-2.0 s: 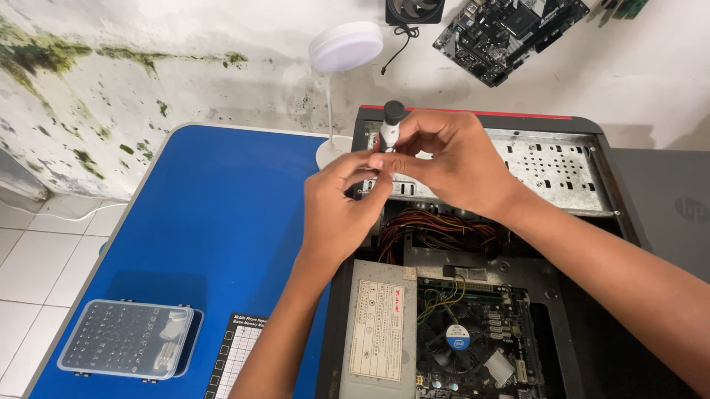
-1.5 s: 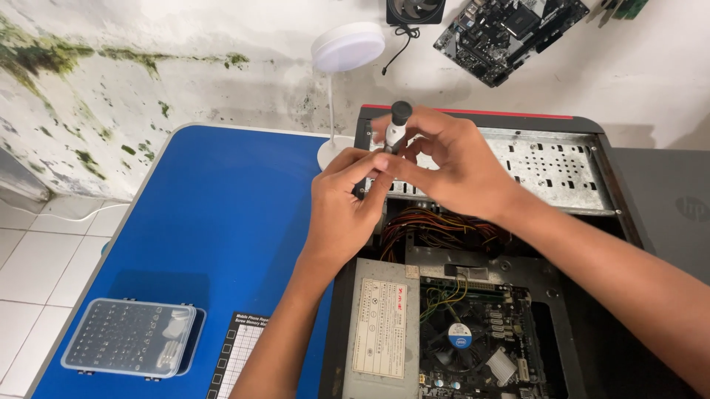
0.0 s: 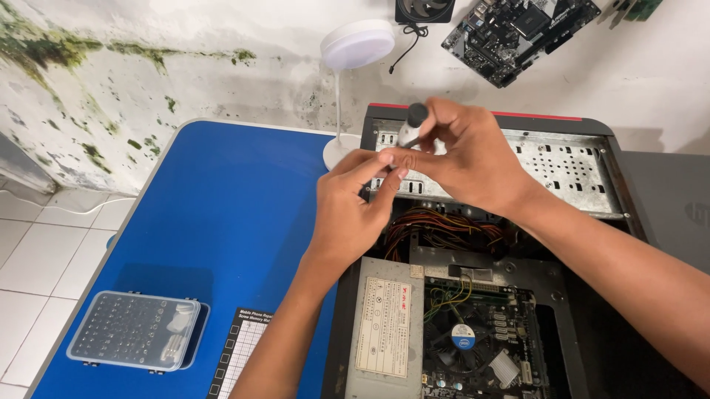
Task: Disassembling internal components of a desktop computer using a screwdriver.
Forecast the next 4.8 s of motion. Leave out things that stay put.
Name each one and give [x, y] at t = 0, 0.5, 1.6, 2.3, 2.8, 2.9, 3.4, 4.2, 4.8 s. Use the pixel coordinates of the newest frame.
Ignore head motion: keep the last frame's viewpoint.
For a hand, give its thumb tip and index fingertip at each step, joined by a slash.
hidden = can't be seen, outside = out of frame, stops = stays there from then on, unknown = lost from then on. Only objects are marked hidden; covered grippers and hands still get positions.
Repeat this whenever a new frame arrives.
black and white precision screwdriver: [407, 136] [394, 139] [390, 140] [403, 141] [400, 141] [403, 143] [397, 138] [395, 132] [392, 127]
left hand: [403, 169]/[402, 162] [399, 162]/[396, 155] [397, 165]/[384, 170] [400, 165]/[409, 167] [396, 168]/[395, 165] [394, 172]/[400, 171] [406, 170]/[392, 153] [397, 165]/[400, 160] [393, 164]/[390, 149]
right hand: [391, 159]/[408, 147] [396, 161]/[379, 139] [387, 160]/[384, 156] [387, 165]/[381, 151] [388, 163]/[401, 152] [388, 165]/[410, 156] [391, 154]/[382, 141] [390, 156]/[371, 136] [390, 151]/[390, 133]

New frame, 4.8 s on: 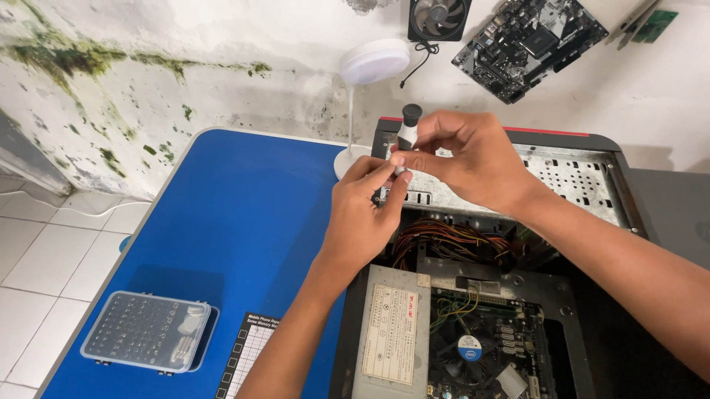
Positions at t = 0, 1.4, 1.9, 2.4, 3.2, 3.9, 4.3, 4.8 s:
black and white precision screwdriver: [406, 139] [417, 135] [406, 141] [411, 141] [409, 155] [415, 138] [416, 139] [412, 143]
left hand: [405, 175]/[403, 160] [409, 172]/[414, 157] [414, 175]/[400, 171] [411, 174]/[415, 160] [410, 182]/[402, 175] [419, 178]/[400, 169] [410, 177]/[411, 166] [413, 175]/[416, 170]
right hand: [403, 162]/[403, 144] [408, 162]/[396, 145] [405, 163]/[405, 145] [407, 155]/[401, 148] [399, 174]/[424, 162] [412, 146]/[435, 163] [397, 154]/[439, 152] [391, 154]/[436, 154]

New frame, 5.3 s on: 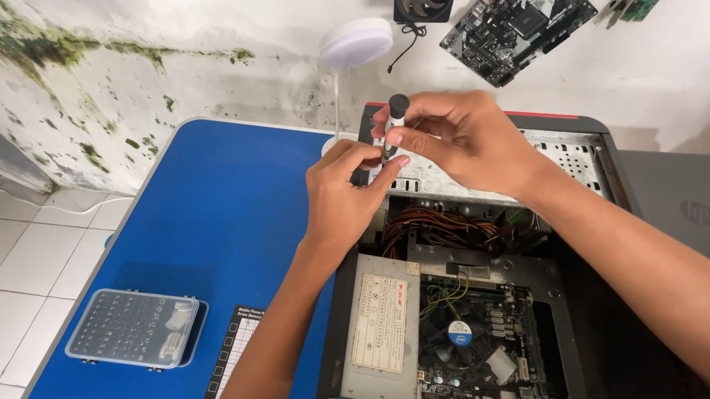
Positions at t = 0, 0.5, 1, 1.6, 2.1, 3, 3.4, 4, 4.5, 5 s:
left hand: [404, 162]/[384, 161] [400, 159]/[401, 144] [395, 160]/[388, 158] [397, 161]/[400, 148] [397, 161]/[390, 150] [395, 159]/[382, 161] [390, 168]/[397, 159] [390, 166]/[393, 161] [401, 162]/[388, 148] [388, 168]/[395, 164]
right hand: [392, 138]/[381, 139] [397, 135]/[390, 134] [383, 141]/[394, 141] [397, 130]/[393, 139] [385, 132]/[400, 130] [384, 135]/[390, 140] [377, 147]/[365, 111] [370, 147]/[427, 131] [378, 145]/[400, 139] [392, 143]/[374, 126]

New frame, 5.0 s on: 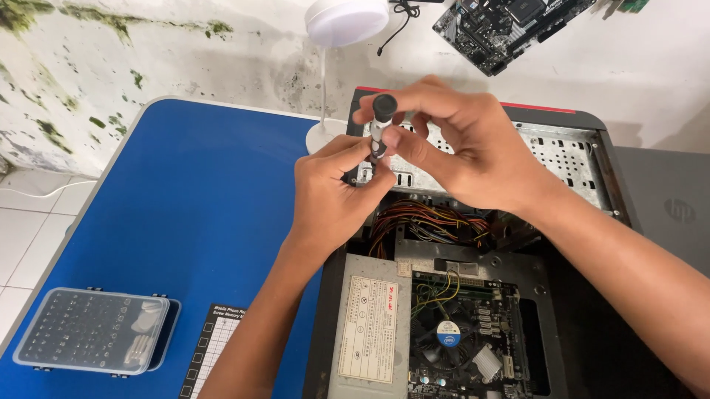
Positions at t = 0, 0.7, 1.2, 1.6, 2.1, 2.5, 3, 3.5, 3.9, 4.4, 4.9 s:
black and white precision screwdriver: [379, 132] [385, 135] [391, 124] [391, 109] [377, 109] [378, 118] [387, 116] [392, 120] [413, 127] [397, 148] [372, 197]
left hand: [380, 161]/[388, 157] [390, 156]/[381, 156] [387, 157]/[394, 139] [391, 155]/[380, 143] [383, 149]/[376, 143] [391, 154]/[368, 157] [386, 154]/[387, 155] [388, 157]/[385, 159] [376, 173]/[380, 152] [336, 208]/[340, 193] [301, 248]/[302, 249]
right hand: [388, 136]/[368, 116] [377, 145]/[356, 128] [381, 143]/[373, 120] [383, 125]/[410, 127] [384, 121]/[361, 120] [378, 135]/[390, 141] [374, 137]/[407, 125] [370, 140]/[411, 144] [389, 136]/[392, 139] [375, 150]/[421, 212] [353, 201]/[351, 199]

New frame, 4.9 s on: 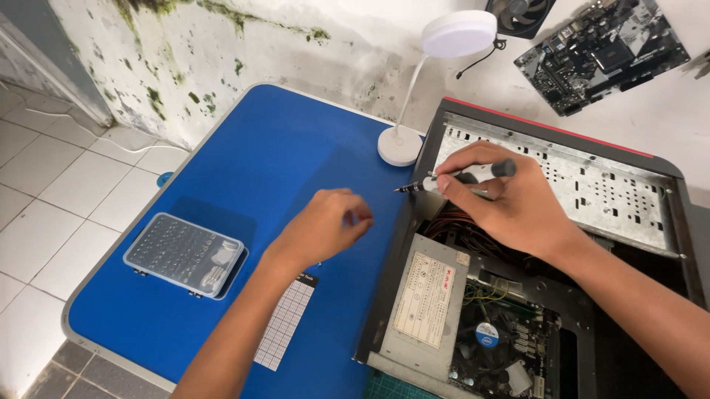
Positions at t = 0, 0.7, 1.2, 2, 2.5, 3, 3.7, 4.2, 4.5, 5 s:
black and white precision screwdriver: [457, 180] [422, 200] [425, 202] [443, 208] [446, 207] [469, 206] [488, 263] [491, 268] [489, 271] [489, 278]
left hand: [371, 222]/[371, 224] [252, 275]/[269, 256] [284, 261]/[286, 270] [361, 232]/[363, 215] [368, 232]/[372, 219] [385, 227]/[394, 215] [409, 219]/[418, 210] [448, 223]/[457, 220] [450, 228]/[458, 222] [448, 230]/[456, 225]
right hand: [440, 180]/[437, 179] [409, 207]/[406, 203] [410, 207]/[409, 205] [427, 212]/[428, 207] [432, 219]/[429, 210] [464, 219]/[457, 205] [470, 277]/[487, 265] [464, 285]/[542, 280] [463, 290]/[536, 287] [461, 298]/[526, 301]

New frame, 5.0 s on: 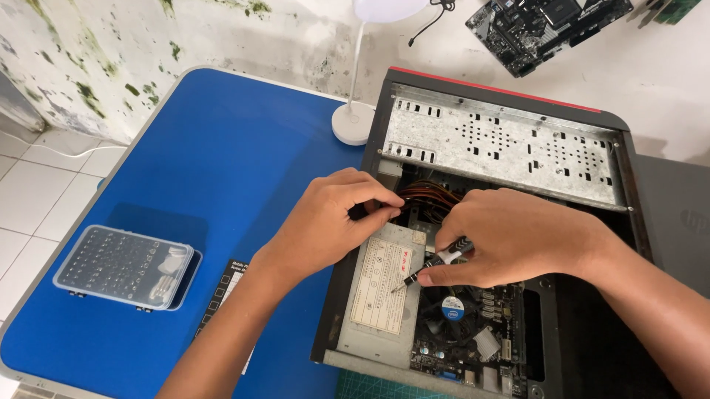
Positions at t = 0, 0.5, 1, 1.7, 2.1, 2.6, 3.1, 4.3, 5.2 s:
black and white precision screwdriver: [442, 258] [433, 264] [450, 206] [449, 204] [447, 202] [444, 212] [461, 229] [479, 242] [480, 251]
left hand: [397, 213]/[404, 206] [394, 217]/[401, 210] [392, 215]/[402, 208] [393, 215]/[403, 207] [393, 217]/[403, 209] [392, 220]/[401, 202] [410, 259]/[402, 210] [424, 219]/[432, 197] [421, 225]/[438, 184]
right hand: [415, 282]/[479, 277] [413, 290]/[470, 286] [429, 217]/[474, 242] [425, 213]/[498, 233] [422, 217]/[456, 198] [428, 225]/[442, 220] [452, 234]/[511, 276] [470, 247]/[481, 280] [471, 256]/[484, 289]

